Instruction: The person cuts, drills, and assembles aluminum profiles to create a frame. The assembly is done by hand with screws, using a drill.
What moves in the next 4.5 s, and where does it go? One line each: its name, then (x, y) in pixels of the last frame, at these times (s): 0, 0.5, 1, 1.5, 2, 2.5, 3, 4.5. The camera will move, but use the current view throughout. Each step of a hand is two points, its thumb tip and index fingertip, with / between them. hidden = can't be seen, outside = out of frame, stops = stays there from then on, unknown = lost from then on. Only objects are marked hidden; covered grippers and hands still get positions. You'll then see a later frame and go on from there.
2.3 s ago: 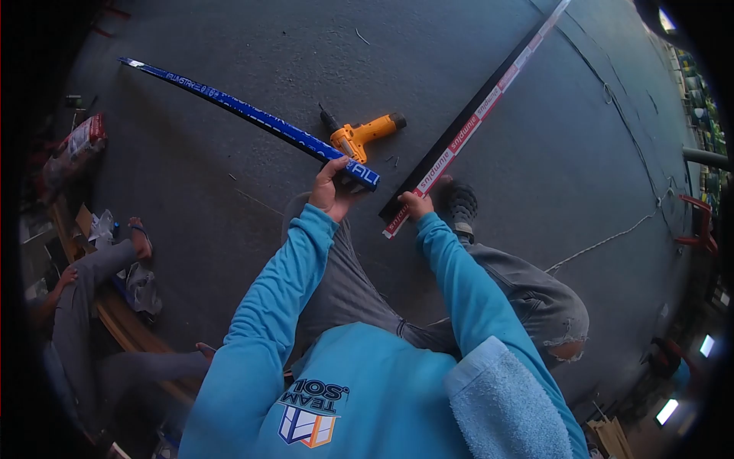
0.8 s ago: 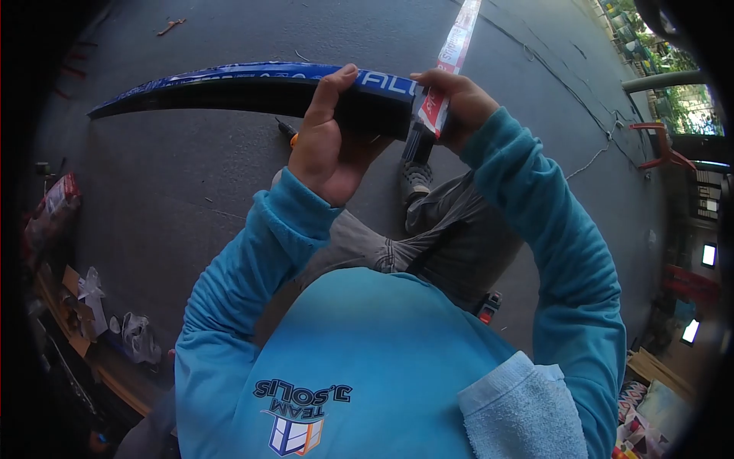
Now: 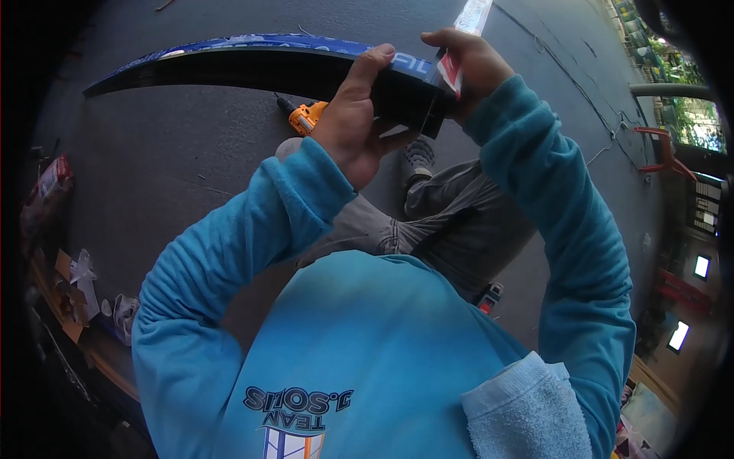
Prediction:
aluminum profile with blue film: (258, 63) (265, 67) (261, 59) (258, 54) (259, 63) (269, 64) (271, 68) (221, 68)
aluminum profile with red and white film: (470, 23) (433, 67) (430, 81) (444, 77) (427, 85) (417, 76) (398, 55) hidden
left hand: (378, 50)/(392, 75) (393, 60)/(407, 76) (390, 50)/(403, 67) (393, 37)/(397, 55) (390, 59)/(398, 69) (396, 55)/(404, 70) (372, 62)/(384, 74) (358, 63)/(377, 66)
right hand: (426, 32)/(428, 50) (415, 37)/(404, 54) (422, 41)/(408, 63) (430, 33)/(413, 51) (410, 47)/(401, 66) (406, 47)/(398, 68) (447, 70)/(422, 78) (383, 98)/(381, 89)

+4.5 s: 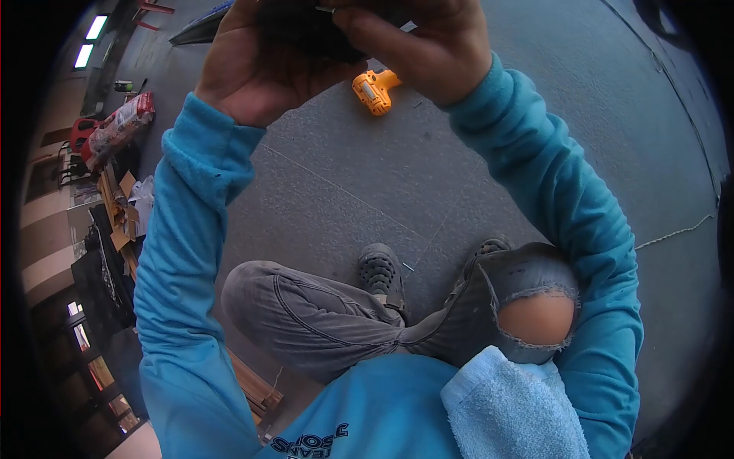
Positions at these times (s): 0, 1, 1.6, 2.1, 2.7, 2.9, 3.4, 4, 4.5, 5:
aluminum profile with blue film: (206, 25) (315, 15) (270, 79) (292, 81) (265, 57) stops
aluminum profile with red and white film: hidden outside (525, 13) (536, 31) outside stops
left hand: outside (304, 5)/(374, 21) (425, 158)/(428, 159) (419, 168)/(421, 168) (328, 215)/(313, 203) (345, 453)/(311, 390) unknown
right hand: (356, 22)/(350, 4) (436, 23)/(414, 9) (517, 202)/(519, 196) (509, 201)/(509, 190) (616, 322)/(615, 312) outside unknown

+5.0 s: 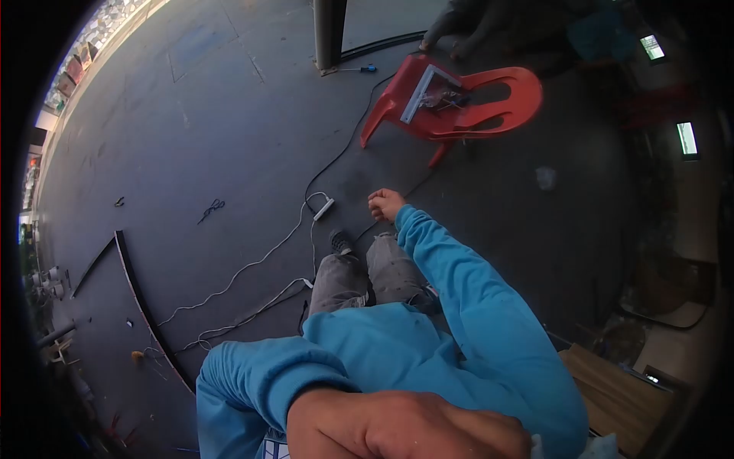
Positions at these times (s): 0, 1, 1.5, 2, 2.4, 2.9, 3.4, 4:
green corded drill: hidden (398, 77) (354, 58) (296, 58) outside outside (387, 19) (263, 205)
left hand: outside (372, 130)/(370, 129) (380, 104)/(378, 105) (294, 170)/(295, 172) (316, 373)/(315, 377) (391, 391)/(388, 392) (405, 437)/(404, 439) outside
right hand: (371, 198)/(370, 196) (388, 82)/(402, 82) (354, 67)/(363, 60) (319, 75)/(308, 53) outside (509, 2)/(496, 3) (371, 28)/(367, 32) (260, 227)/(274, 209)

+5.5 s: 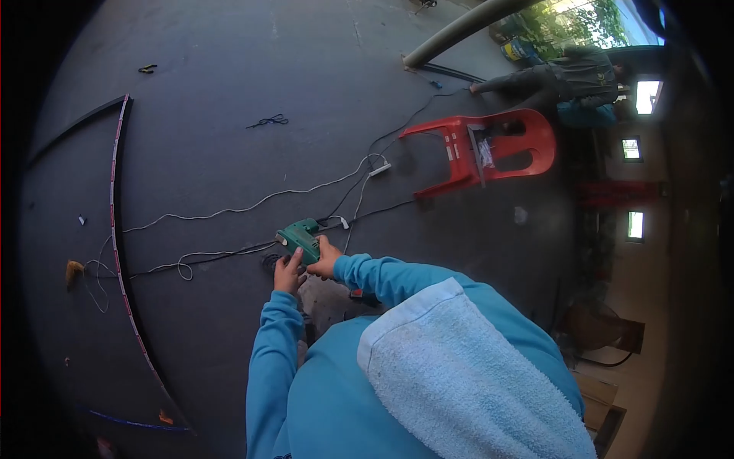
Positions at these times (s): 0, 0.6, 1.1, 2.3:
green corded drill: (300, 240) (376, 244) (427, 252) hidden
red plastic chair: (482, 151) (482, 151) (491, 149) (507, 185)
left hand: (295, 250)/(290, 254) (381, 242)/(370, 235) (431, 248)/(418, 249) (323, 122)/(304, 122)
right hand: (307, 268)/(316, 238) (478, 218)/(472, 203) (521, 170)/(521, 165) (519, 203)/(524, 207)

